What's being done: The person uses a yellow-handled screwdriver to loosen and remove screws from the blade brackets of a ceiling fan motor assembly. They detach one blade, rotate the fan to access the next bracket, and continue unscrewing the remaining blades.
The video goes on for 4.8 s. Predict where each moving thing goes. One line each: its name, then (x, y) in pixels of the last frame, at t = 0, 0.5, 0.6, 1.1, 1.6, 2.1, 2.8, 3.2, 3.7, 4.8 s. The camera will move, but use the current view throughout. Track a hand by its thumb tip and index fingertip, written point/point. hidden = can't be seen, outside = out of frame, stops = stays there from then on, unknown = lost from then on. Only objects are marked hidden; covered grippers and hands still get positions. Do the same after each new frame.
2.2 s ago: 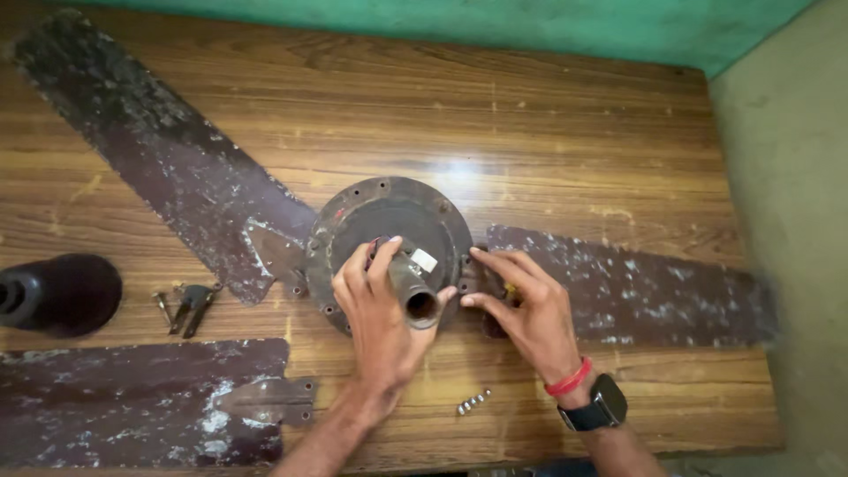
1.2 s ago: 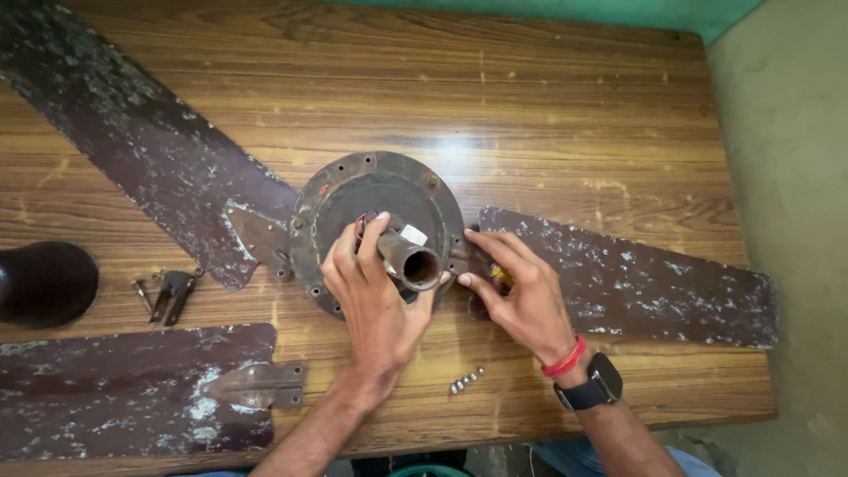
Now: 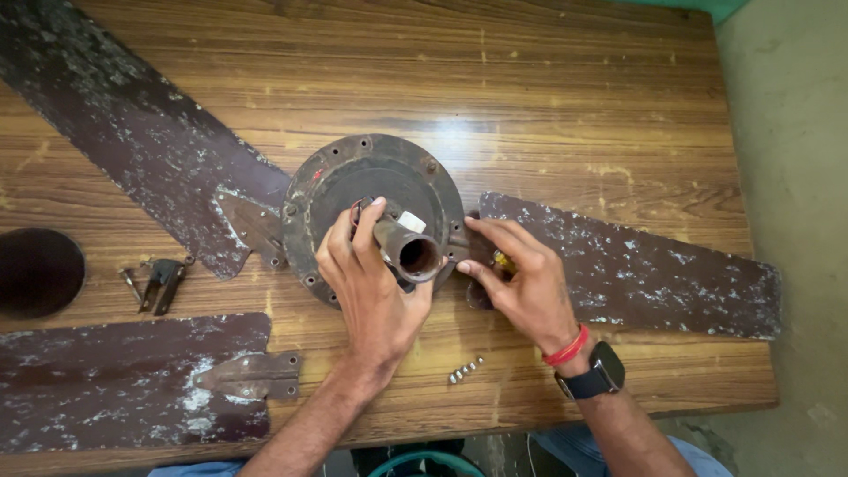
yellow-handled screwdriver: (501, 260) (499, 262) (500, 261) (500, 262) (499, 261) (509, 267) (503, 340) (505, 340) (517, 260) (499, 252)
small silver screw: (480, 359) (480, 359) (480, 359) (480, 359) (480, 359) (480, 359) (480, 359) (480, 364) (474, 254) hidden
right hand: (459, 268)/(467, 218) (460, 268)/(464, 219) (460, 269)/(464, 220) (461, 269)/(465, 219) (461, 268)/(466, 218) (465, 280)/(468, 247) (490, 375)/(468, 356) (487, 369)/(472, 359) (481, 263)/(474, 247) (471, 240)/(471, 220)

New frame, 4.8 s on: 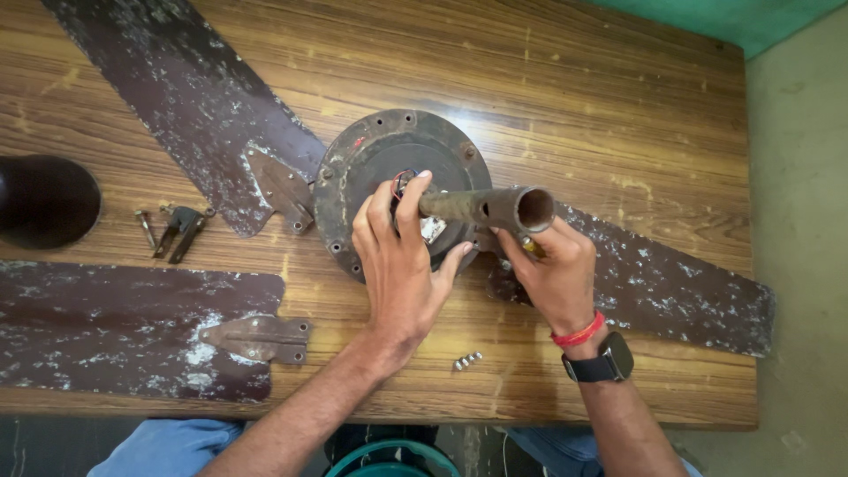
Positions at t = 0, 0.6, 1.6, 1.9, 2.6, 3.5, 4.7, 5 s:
yellow-handled screwdriver: (529, 245) (524, 249) (523, 244) (525, 245) (525, 244) (547, 233) (521, 224) (523, 223)
right hand: (502, 230)/(506, 210) (501, 231)/(500, 213) (501, 230)/(501, 211) (503, 228)/(504, 212) (496, 228)/(500, 212) (577, 213)/(582, 198) (536, 234)/(553, 219) (531, 234)/(548, 209)

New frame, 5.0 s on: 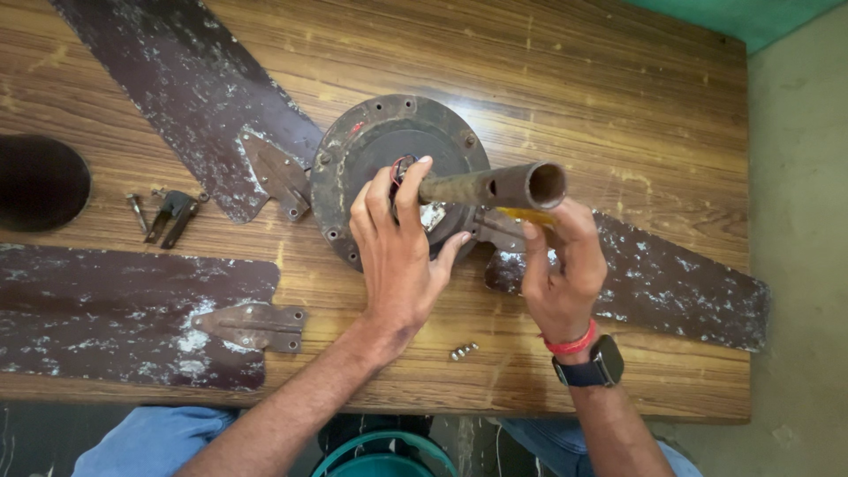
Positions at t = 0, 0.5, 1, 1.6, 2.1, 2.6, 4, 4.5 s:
right hand: (530, 225)/(549, 199) (526, 225)/(562, 209) (526, 224)/(552, 212) (534, 223)/(554, 211) (538, 223)/(555, 214) (539, 224)/(550, 218) (543, 220)/(561, 215) (540, 220)/(558, 218)

